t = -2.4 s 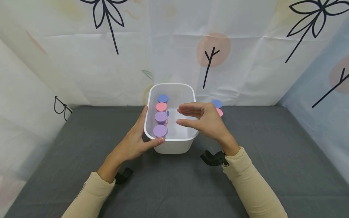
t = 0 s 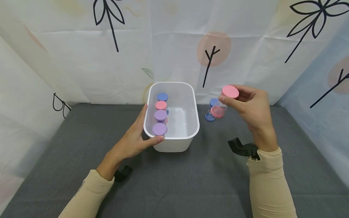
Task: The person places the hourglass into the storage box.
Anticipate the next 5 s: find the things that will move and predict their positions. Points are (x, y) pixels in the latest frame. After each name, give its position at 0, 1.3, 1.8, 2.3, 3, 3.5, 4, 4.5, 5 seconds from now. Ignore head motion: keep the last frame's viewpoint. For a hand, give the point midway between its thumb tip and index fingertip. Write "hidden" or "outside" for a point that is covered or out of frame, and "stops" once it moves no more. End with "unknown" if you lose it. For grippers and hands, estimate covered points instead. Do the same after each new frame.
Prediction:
pink hourglass: (224, 102) (181, 119) (181, 123) (175, 125) (174, 129) stops
right hand: (223, 94) (174, 117) (171, 124) (170, 125) (170, 125) (170, 116) (175, 112) (198, 97) (215, 93)

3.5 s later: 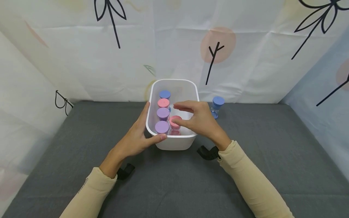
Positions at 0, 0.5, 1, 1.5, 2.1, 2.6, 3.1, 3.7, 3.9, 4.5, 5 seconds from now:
blue hourglass: (216, 108) (216, 108) (216, 108) (216, 108) (216, 108) (217, 109) (234, 93) (214, 96) (200, 93) (184, 99) (183, 104)
right hand: (172, 114) (177, 111) (201, 95) (219, 90) (216, 100) (214, 100) (231, 82) (206, 85) (193, 85) (174, 94) (174, 102)

